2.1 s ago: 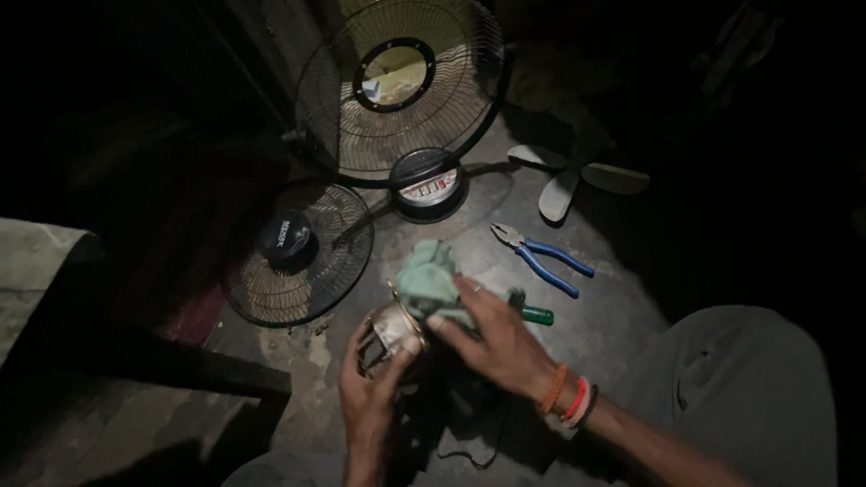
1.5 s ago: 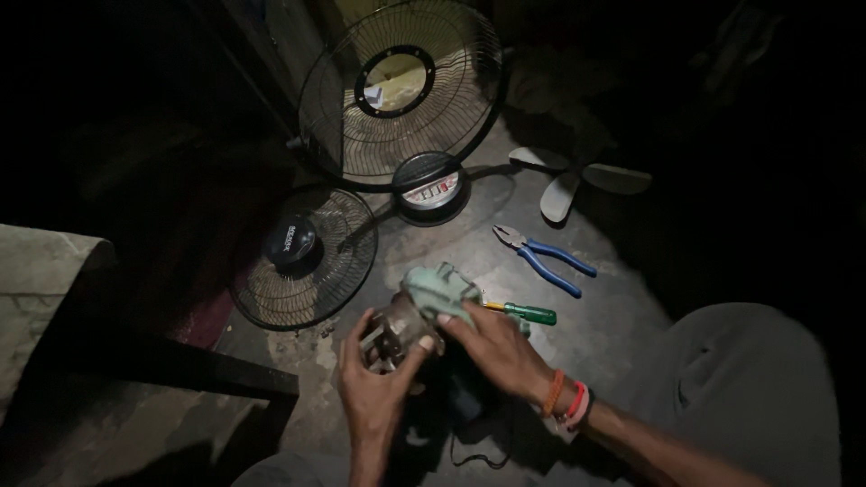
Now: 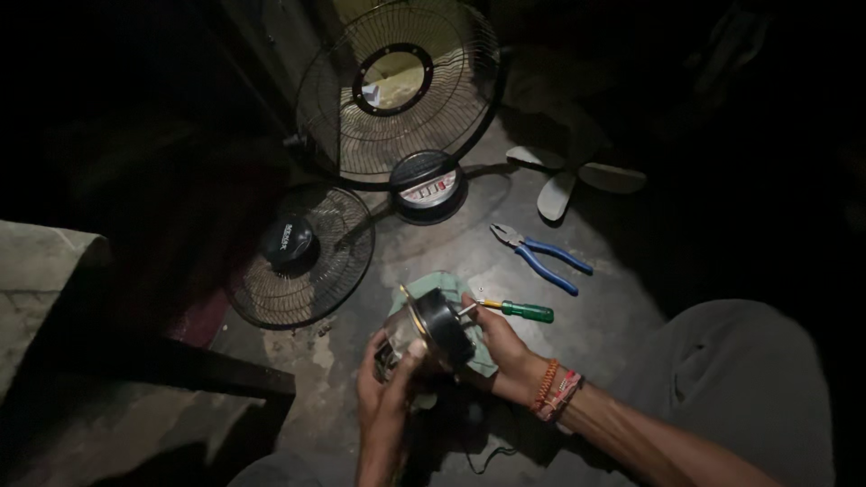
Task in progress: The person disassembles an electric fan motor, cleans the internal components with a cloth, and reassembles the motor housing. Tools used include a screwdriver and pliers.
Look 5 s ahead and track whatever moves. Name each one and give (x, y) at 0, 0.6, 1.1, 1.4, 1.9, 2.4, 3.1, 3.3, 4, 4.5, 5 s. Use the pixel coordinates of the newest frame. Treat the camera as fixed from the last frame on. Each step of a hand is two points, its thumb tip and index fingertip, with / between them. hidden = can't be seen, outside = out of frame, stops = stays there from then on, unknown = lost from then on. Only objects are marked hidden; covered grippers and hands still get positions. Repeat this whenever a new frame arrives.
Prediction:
light green cloth: (444, 295) (418, 296) (422, 319) (459, 288) (456, 274) (322, 324) (334, 343) (341, 348) (392, 296) (402, 306) (389, 293)
round metal fan motor: (426, 334) (400, 347) (386, 345) (409, 328) (407, 336) (404, 338) (399, 341) (386, 347) (417, 324) (441, 310) (414, 324)
left hand: (414, 346)/(396, 328) (427, 356)/(372, 310) (410, 343)/(359, 313) (433, 347)/(381, 303) (431, 351)/(375, 312) (315, 311)/(294, 295) (301, 367)/(279, 349) (339, 368)/(318, 340) (379, 303)/(376, 280) (397, 324)/(383, 300) (380, 305)/(372, 280)
right hand: (466, 297)/(433, 317) (435, 329)/(424, 308) (428, 349)/(432, 337) (476, 277)/(475, 301) (470, 274)/(479, 294) (343, 303)/(347, 291) (406, 380)/(416, 294) (394, 390)/(381, 302) (413, 360)/(420, 290) (422, 340)/(440, 281) (421, 362)/(419, 290)

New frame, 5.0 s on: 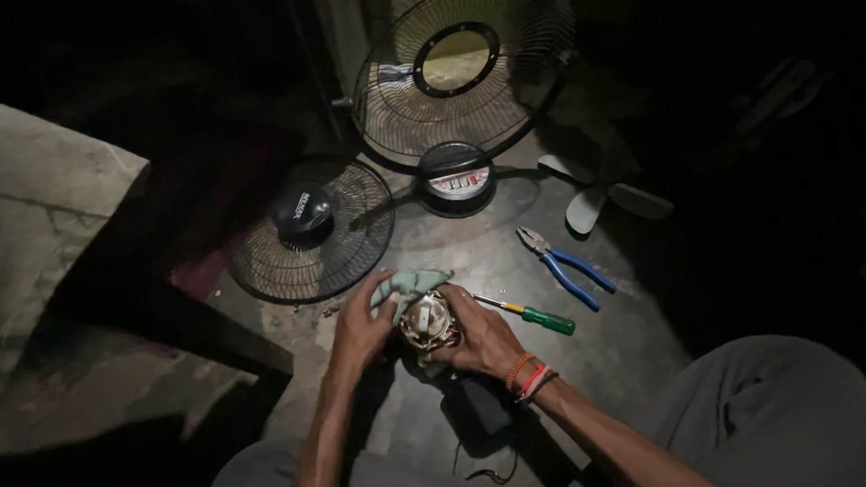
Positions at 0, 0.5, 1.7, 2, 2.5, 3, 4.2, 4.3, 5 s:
light green cloth: (406, 287) (387, 360) (392, 326) (424, 267) (450, 238) (397, 328) (372, 323) (390, 320) (392, 329)
round metal fan motor: (429, 322) (427, 313) (399, 341) (405, 346) (404, 343) (390, 356) (387, 352) (390, 351) (398, 357)
left hand: (395, 298)/(390, 272) (391, 355)/(379, 335) (340, 319)/(366, 295) (370, 331)/(369, 319) (349, 337)/(360, 323) (361, 344)/(359, 326) (379, 352)/(364, 325) (379, 352)/(354, 318) (382, 351)/(361, 321)
right hand: (431, 361)/(438, 289) (417, 351)/(432, 281) (402, 345)/(405, 286) (441, 288)/(442, 232) (457, 270)/(468, 245) (398, 369)/(365, 345) (399, 343)/(365, 309) (385, 362)/(364, 330) (426, 344)/(382, 315)

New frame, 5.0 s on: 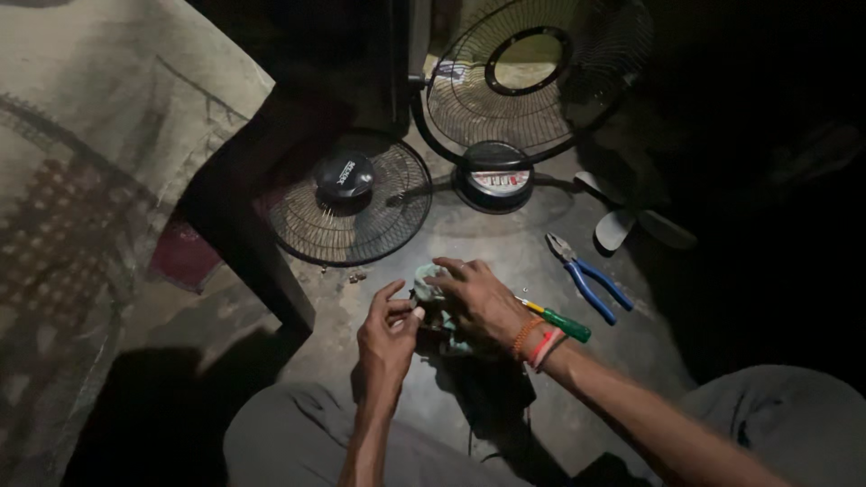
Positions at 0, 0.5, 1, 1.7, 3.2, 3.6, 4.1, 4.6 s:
light green cloth: (436, 292) (464, 296) (452, 292) (474, 283) (446, 288) (480, 315) (443, 289) (477, 310)
round metal fan motor: (432, 322) (439, 319) (438, 317) (442, 302) (425, 303) stops
left hand: (418, 313)/(401, 282) (428, 307)/(424, 290) (425, 301)/(419, 299) (420, 299)/(416, 285) (438, 313)/(416, 273) (434, 310)/(410, 273) (434, 317)/(411, 278) (429, 313)/(403, 275)
right hand: (465, 312)/(429, 277) (473, 290)/(467, 268) (451, 286)/(445, 263) (473, 283)/(471, 256) (446, 274)/(443, 268) (490, 359)/(468, 329) (438, 274)/(434, 271) (487, 347)/(467, 313)

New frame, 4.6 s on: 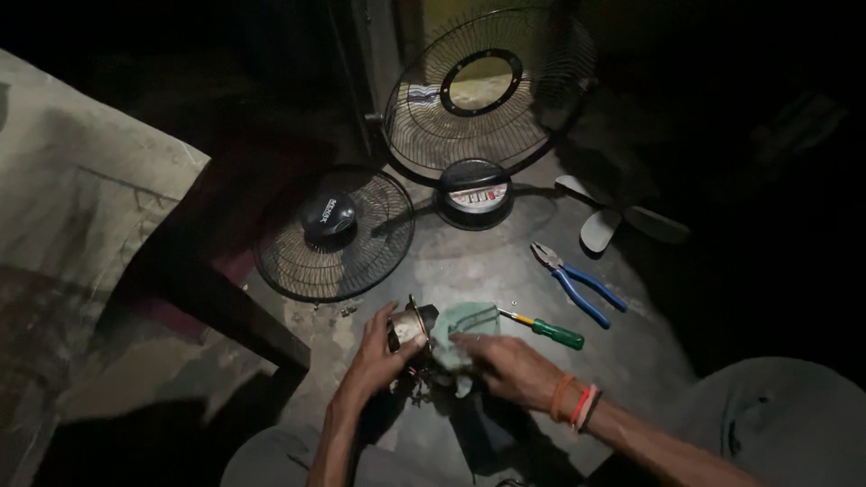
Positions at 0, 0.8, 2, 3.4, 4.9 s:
light green cloth: (461, 335) (452, 322) (426, 301) (440, 295) (465, 309)
round metal fan motor: (413, 330) (412, 335) (426, 347) (424, 322) (433, 340)
left hand: (420, 340)/(392, 303) (424, 346)/(400, 308) (426, 384)/(404, 325) (415, 354)/(411, 298) (439, 376)/(422, 316)
right hand: (474, 372)/(451, 339) (469, 356)/(445, 320) (429, 306)/(428, 303) (453, 308)/(450, 279) (475, 343)/(464, 318)

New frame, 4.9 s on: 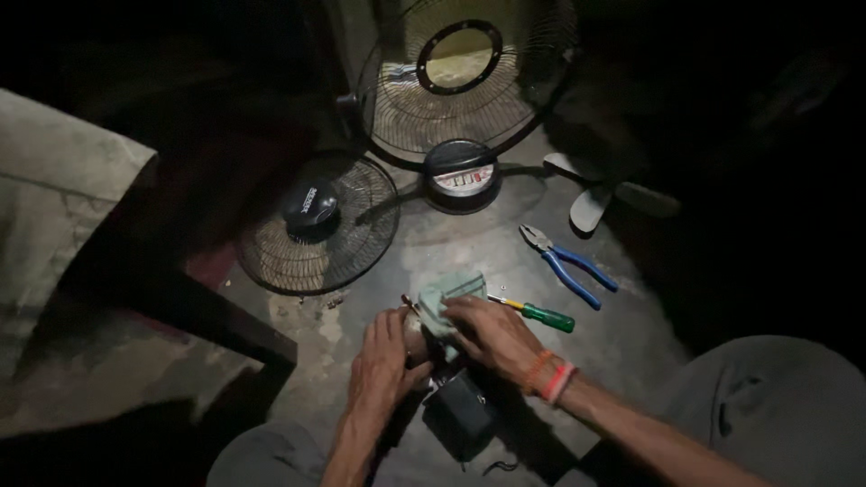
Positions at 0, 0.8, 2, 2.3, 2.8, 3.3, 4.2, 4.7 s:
light green cloth: (448, 302) (465, 321) (452, 308) (448, 307) (437, 314) (442, 319) (422, 276) (396, 301)
left hand: (426, 370)/(405, 311) (425, 360)/(403, 294) (414, 360)/(380, 306) (413, 356)/(381, 304) (431, 355)/(387, 305) (440, 373)/(380, 294) (434, 368)/(379, 297) (426, 350)/(392, 294)
right hand: (459, 336)/(447, 311) (478, 323)/(470, 298) (444, 315)/(433, 290) (450, 315)/(444, 295) (433, 313)/(456, 305) (443, 325)/(456, 308) (412, 284)/(435, 275) (412, 338)/(396, 307)

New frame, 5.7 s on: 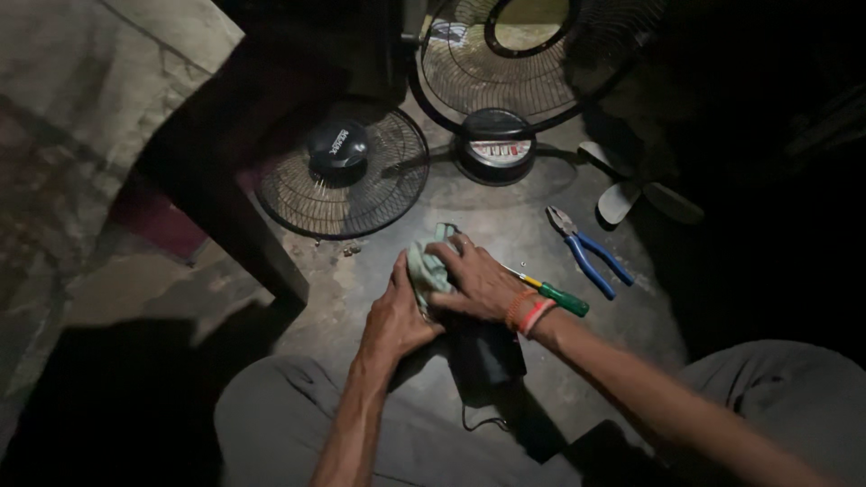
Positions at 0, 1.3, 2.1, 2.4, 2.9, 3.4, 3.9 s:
right hand: (434, 299)/(431, 248) (431, 278)/(445, 240) (433, 286)/(446, 244) (433, 294)/(437, 239) (445, 314)/(428, 248) (449, 309)/(435, 242) (455, 310)/(427, 250)

